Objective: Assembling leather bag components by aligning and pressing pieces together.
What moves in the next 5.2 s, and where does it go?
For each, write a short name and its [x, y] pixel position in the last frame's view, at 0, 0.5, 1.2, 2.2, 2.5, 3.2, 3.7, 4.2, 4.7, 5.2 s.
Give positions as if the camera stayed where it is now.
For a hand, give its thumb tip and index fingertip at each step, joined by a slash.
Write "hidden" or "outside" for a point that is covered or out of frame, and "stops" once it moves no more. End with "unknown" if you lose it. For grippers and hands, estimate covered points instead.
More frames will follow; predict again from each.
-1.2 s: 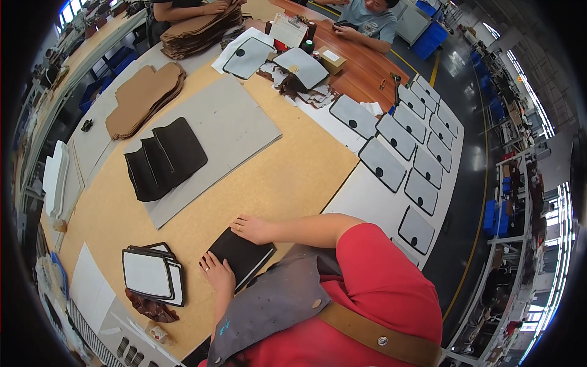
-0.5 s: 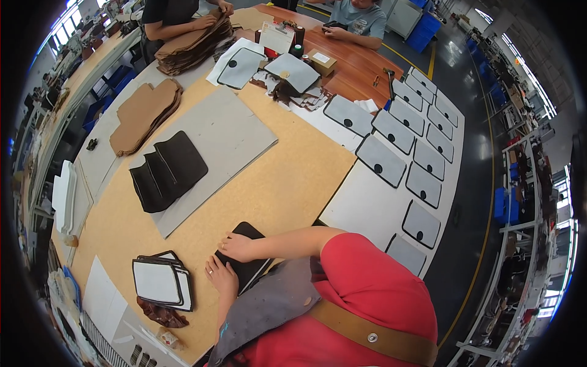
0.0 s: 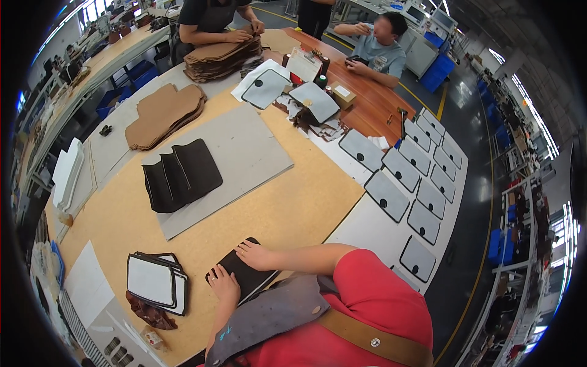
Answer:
black leather panel assembly with white lining: [244, 271] [245, 269] [245, 272] [255, 218] [267, 203] [280, 191] [279, 191] [292, 193] [275, 200] [261, 208]
left hand: [232, 274]/[218, 265] [233, 273]/[221, 264] [248, 246]/[243, 237] [224, 221]/[221, 214] [235, 217]/[236, 212] [244, 214]/[246, 205] [247, 213]/[247, 206] [264, 214]/[262, 213] [258, 213]/[255, 209] [240, 218]/[240, 220]
right hand: [248, 263]/[239, 252] [262, 250]/[247, 245] [274, 255]/[274, 250] [254, 219]/[256, 213] [262, 211]/[260, 205] [269, 206]/[269, 203] [273, 205]/[275, 202] [288, 196]/[288, 194] [271, 199]/[269, 198] [263, 206]/[258, 198]

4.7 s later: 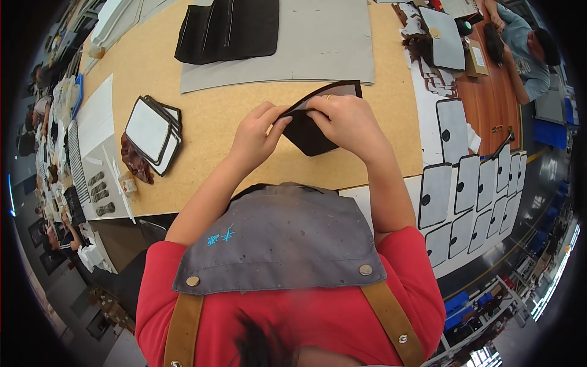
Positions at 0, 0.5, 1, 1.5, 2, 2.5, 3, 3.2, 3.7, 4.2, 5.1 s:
black leather panel assembly with white lining: [314, 124] [298, 120] [278, 150] [280, 149] [270, 135] [259, 121] [276, 133] [278, 141] stops
left hand: [288, 120]/[287, 111] [265, 110]/[266, 112] [260, 146]/[258, 121] [280, 136]/[278, 133] [258, 140]/[256, 137] [236, 124]/[232, 116] [246, 128]/[241, 120] [251, 132]/[242, 132] [253, 137]/[245, 136] [249, 141]/[239, 144] [247, 136]/[242, 132]
right hand: [314, 112]/[313, 109] [302, 111]/[303, 99] [273, 136]/[271, 135] [285, 121]/[291, 122] [306, 126]/[311, 134] [303, 126]/[303, 123] [321, 137]/[327, 130] [318, 138]/[323, 131] [315, 143]/[321, 144] [305, 152]/[313, 147] [308, 143]/[313, 137]

